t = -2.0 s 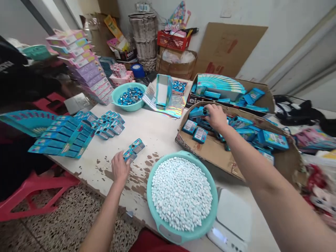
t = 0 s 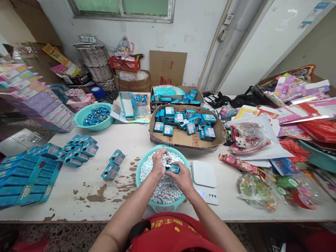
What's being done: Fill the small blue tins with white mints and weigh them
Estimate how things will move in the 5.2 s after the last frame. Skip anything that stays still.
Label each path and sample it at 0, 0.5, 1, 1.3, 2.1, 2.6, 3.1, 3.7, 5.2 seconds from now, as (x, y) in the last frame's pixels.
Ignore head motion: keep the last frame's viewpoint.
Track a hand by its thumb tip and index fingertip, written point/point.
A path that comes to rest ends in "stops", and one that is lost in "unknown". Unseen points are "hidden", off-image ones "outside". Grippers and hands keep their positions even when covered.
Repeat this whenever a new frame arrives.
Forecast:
small blue mint tin: (173, 168) (174, 165) (175, 165) (177, 165) (177, 165) (181, 164) (192, 170) (176, 170) (181, 167)
left hand: (166, 147)/(165, 151) (170, 146)/(167, 149) (171, 145)/(169, 149) (171, 143)/(170, 147) (173, 146)/(174, 149) (177, 148)/(179, 150) (174, 160)/(172, 161) (165, 150)/(164, 153) (176, 142)/(173, 146)
right hand: (167, 169)/(171, 164) (166, 167)/(172, 161) (169, 166)/(173, 161) (169, 166)/(174, 161) (171, 166)/(175, 161) (175, 165)/(179, 160) (187, 172)/(192, 166) (169, 171)/(175, 165) (175, 169)/(180, 162)

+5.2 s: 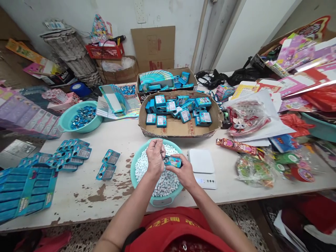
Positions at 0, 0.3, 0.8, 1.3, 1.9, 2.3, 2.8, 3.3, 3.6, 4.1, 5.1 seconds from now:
small blue mint tin: (173, 162) (175, 161) (179, 161) (204, 158) stops
small blue mint tin: (162, 121) (162, 121) (162, 121) (161, 118) (177, 147) (189, 189) (184, 188) (172, 166) (167, 164) (169, 164) (173, 161)
left hand: (162, 138)/(160, 143) (160, 139)/(159, 143) (159, 148)/(157, 149) (170, 123)/(161, 117) (170, 153)/(173, 145) (166, 153)/(168, 149) (166, 155)/(164, 156) (156, 148)/(156, 150) (158, 145)/(157, 148) (160, 140)/(160, 147) (162, 138)/(164, 142)
right hand: (165, 166)/(171, 157) (169, 165)/(174, 156) (177, 165)/(180, 156) (202, 155)/(206, 153) (185, 151)/(192, 139) (186, 186)/(185, 180) (181, 185)/(184, 180) (167, 169)/(172, 163) (162, 167)/(166, 161) (163, 167)/(166, 160) (165, 162)/(169, 155)

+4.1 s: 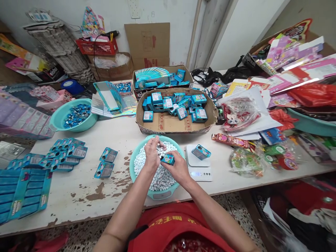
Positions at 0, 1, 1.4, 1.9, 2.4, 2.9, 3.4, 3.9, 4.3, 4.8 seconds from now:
small blue mint tin: (167, 159) (173, 155) (177, 155) (179, 159) (167, 158) (168, 157) (168, 156) (170, 156) (175, 165) (220, 183)
left hand: (159, 135)/(159, 142) (161, 133)/(163, 137) (163, 146)/(163, 147) (163, 145)/(161, 151) (156, 138)/(157, 144) (156, 134)/(160, 145) (155, 134)/(160, 142) (151, 135)/(153, 143) (164, 150)/(162, 150) (198, 146)/(200, 147)
right hand: (163, 161)/(165, 155) (164, 157)/(168, 150) (172, 159)/(175, 151) (174, 162)/(178, 155) (161, 161)/(164, 154) (164, 159)/(165, 154) (164, 158)/(165, 153) (166, 159)/(169, 153) (172, 169)/(175, 160) (219, 179)/(221, 177)

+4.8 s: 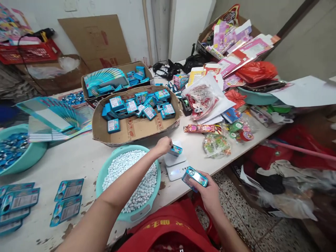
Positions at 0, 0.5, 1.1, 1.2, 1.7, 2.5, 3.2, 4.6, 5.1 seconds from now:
small blue mint tin: (175, 150) (175, 150) (175, 150) (175, 150) (176, 150) (106, 155) hidden (81, 181) (81, 181)
small blue mint tin: (195, 179) (200, 177) (203, 180) (203, 180) (202, 180) (178, 152) (178, 150) (171, 155) (140, 172)
left hand: (169, 147)/(172, 148) (170, 145)/(171, 143) (164, 150)/(161, 152) (167, 149)/(165, 149) (174, 147)/(173, 146) (99, 162)/(98, 165) unknown
right hand: (191, 179)/(194, 173) (197, 175)/(201, 170) (200, 178)/(205, 173) (200, 179)/(205, 174) (200, 178)/(204, 173) (174, 152)/(178, 147) (204, 172)/(207, 169) (167, 159)/(172, 151) (137, 179)/(137, 170)

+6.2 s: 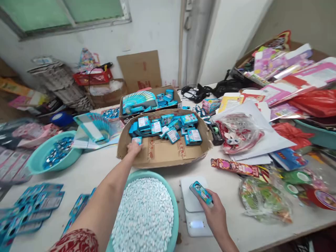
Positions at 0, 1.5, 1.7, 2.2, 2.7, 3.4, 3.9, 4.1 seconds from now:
small blue mint tin: (201, 193) (203, 203) (197, 204) (90, 190) (48, 236) outside stops
small blue mint tin: (136, 141) outside outside outside (201, 251) (178, 248) (155, 223) (149, 219)
left hand: (144, 144)/(136, 140) outside/(173, 235) (188, 210)/(191, 194) (105, 189)/(99, 181) (65, 223)/(59, 216) (149, 190)/(145, 191) (134, 191)/(137, 193) (131, 195)/(131, 197)
right hand: (200, 194)/(204, 188) outside/(193, 218) outside/(208, 231) outside/(222, 232) (198, 239)/(200, 229) (175, 237)/(181, 223) (148, 230)/(154, 216) (143, 227)/(145, 214)

